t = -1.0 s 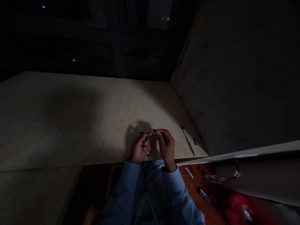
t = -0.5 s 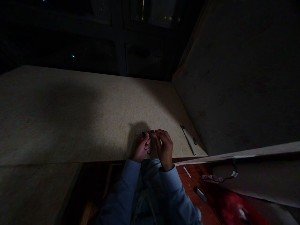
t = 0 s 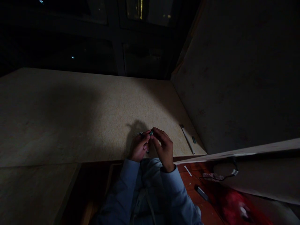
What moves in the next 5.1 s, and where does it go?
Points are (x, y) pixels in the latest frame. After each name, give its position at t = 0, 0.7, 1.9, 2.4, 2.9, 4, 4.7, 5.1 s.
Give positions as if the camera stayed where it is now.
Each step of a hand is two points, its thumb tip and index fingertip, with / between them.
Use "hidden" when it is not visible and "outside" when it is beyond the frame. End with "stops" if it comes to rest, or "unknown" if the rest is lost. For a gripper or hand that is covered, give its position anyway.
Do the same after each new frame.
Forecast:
metal safety razor handle: (145, 145) (147, 145) (150, 145) (150, 146) (150, 147) (153, 145) stops
metal safety razor head: (151, 133) (154, 133) (158, 134) (157, 135) (157, 135) (159, 138) (158, 136) (158, 136)
left hand: (149, 135)/(150, 132) (151, 137)/(153, 132) (152, 136)/(153, 142) (153, 138)/(155, 143) (154, 138)/(154, 146) (156, 142)/(156, 148) (154, 139)/(154, 148) (154, 140)/(155, 146)
right hand: (153, 137)/(152, 130) (153, 138)/(155, 129) (161, 137)/(160, 130) (160, 138)/(158, 130) (159, 139)/(159, 131) (161, 143)/(160, 134) (160, 140)/(157, 132) (160, 140)/(158, 131)

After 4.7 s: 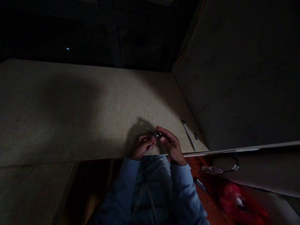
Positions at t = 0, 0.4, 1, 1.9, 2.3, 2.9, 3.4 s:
metal safety razor handle: (152, 142) (152, 141) (152, 142) (153, 141) (153, 141) (163, 144) (174, 136)
metal safety razor head: (158, 134) (159, 133) (158, 133) (159, 132) (159, 132) (169, 132) (173, 125)
left hand: (154, 137)/(154, 145) (154, 137)/(155, 144) (154, 137)/(155, 143) (153, 135)/(155, 142) (154, 136)/(155, 141) (164, 145)/(162, 141) (179, 137)/(172, 135)
right hand: (160, 138)/(158, 129) (161, 137)/(159, 128) (160, 137)/(159, 127) (161, 136)/(159, 127) (161, 136)/(160, 127) (174, 135)/(171, 127) (186, 137)/(184, 132)

